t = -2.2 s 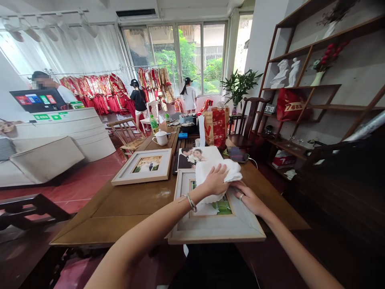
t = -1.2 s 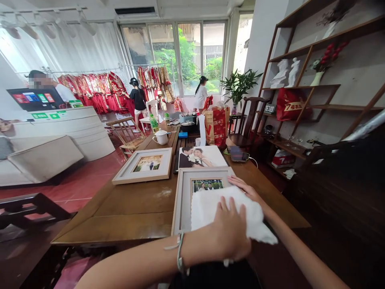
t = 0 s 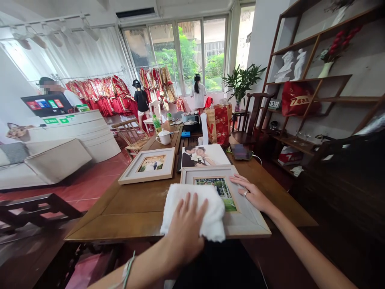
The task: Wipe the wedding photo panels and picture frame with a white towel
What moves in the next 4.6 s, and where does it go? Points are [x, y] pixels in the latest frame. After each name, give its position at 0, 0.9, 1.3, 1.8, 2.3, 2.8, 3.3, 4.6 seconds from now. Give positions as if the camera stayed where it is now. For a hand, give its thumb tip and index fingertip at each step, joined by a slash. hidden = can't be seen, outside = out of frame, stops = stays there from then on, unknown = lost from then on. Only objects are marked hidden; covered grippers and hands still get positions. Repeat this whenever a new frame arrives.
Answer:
white towel: [194, 210] [193, 190] [193, 190] [196, 194] [202, 216] [202, 186] [217, 232] [208, 180]
left hand: [200, 237]/[207, 200] [197, 209]/[202, 181] [197, 210]/[205, 185] [201, 212]/[211, 184] [213, 237]/[221, 206] [209, 203]/[215, 178] [233, 259]/[238, 219] [219, 184]/[220, 167]

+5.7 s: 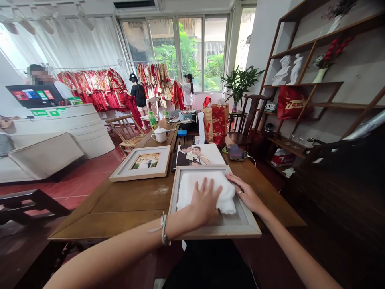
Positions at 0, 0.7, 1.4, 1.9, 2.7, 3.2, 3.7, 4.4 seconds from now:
white towel: [206, 192] [217, 236] [214, 174] [225, 230] [192, 224] [187, 182] [189, 220] [186, 181]
left hand: [216, 211]/[221, 187] [227, 275]/[240, 233] [225, 180]/[226, 172] [245, 261]/[243, 219] [199, 254]/[209, 215] [194, 193]/[198, 175] [198, 251]/[203, 212] [191, 196]/[198, 176]

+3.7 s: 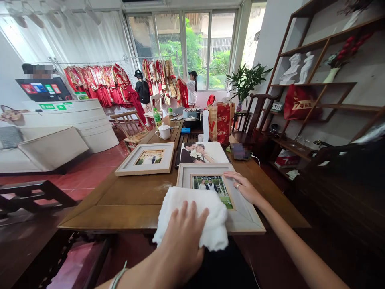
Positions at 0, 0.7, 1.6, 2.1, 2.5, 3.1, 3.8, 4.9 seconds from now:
white towel: [192, 217] [190, 178] [192, 177] [199, 229] [194, 175] [199, 228] [200, 222] [219, 226]
left hand: [201, 247]/[206, 209] [194, 193]/[202, 174] [197, 191]/[204, 171] [202, 269]/[215, 217] [201, 186]/[207, 168] [205, 257]/[219, 216] [214, 243]/[220, 212] [231, 253]/[236, 217]

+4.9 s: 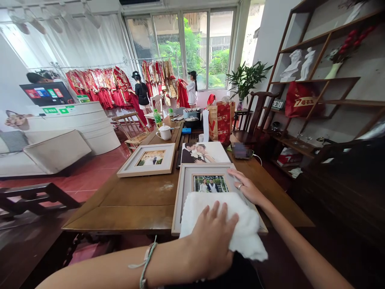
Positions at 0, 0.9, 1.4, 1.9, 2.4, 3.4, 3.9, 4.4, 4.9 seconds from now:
white towel: [221, 225] [213, 195] [210, 190] [211, 237] [194, 179] [194, 187] [194, 203] [194, 189] [194, 190]
left hand: [233, 253]/[238, 216] [226, 197]/[224, 200] [218, 207]/[222, 187] [222, 275]/[228, 230] [198, 194]/[206, 176] [199, 205]/[205, 181] [199, 228]/[207, 196] [202, 205]/[206, 183] [197, 208]/[207, 181]

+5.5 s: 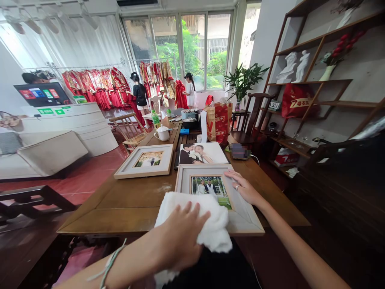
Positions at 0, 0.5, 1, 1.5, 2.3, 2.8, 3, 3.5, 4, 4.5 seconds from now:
white towel: [194, 223] [194, 177] [191, 220] [202, 183] [202, 179] [218, 216] [225, 231] [209, 174] [206, 239] [189, 188]
left hand: [198, 246]/[209, 212] [202, 190]/[205, 168] [196, 246]/[211, 212] [213, 197]/[215, 174] [207, 195]/[218, 176] [225, 235]/[238, 217] [235, 262]/[248, 228] [214, 187]/[221, 170] [212, 281]/[224, 232] [193, 208]/[203, 184]

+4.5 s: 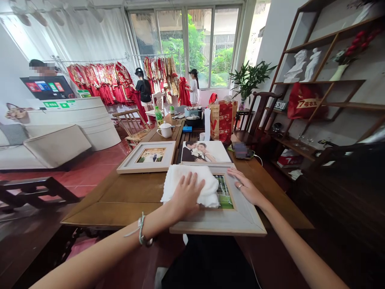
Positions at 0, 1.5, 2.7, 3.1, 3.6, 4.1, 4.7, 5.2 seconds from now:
white towel: [191, 185] [227, 225] [192, 183] [190, 204] [189, 186] [189, 198] [188, 182] [197, 231]
left hand: [194, 205]/[204, 182] [234, 256]/[246, 224] [197, 202]/[206, 178] [194, 229]/[209, 201] [189, 204]/[202, 182] [189, 221]/[206, 193] [193, 197]/[201, 175] [203, 266]/[214, 217]

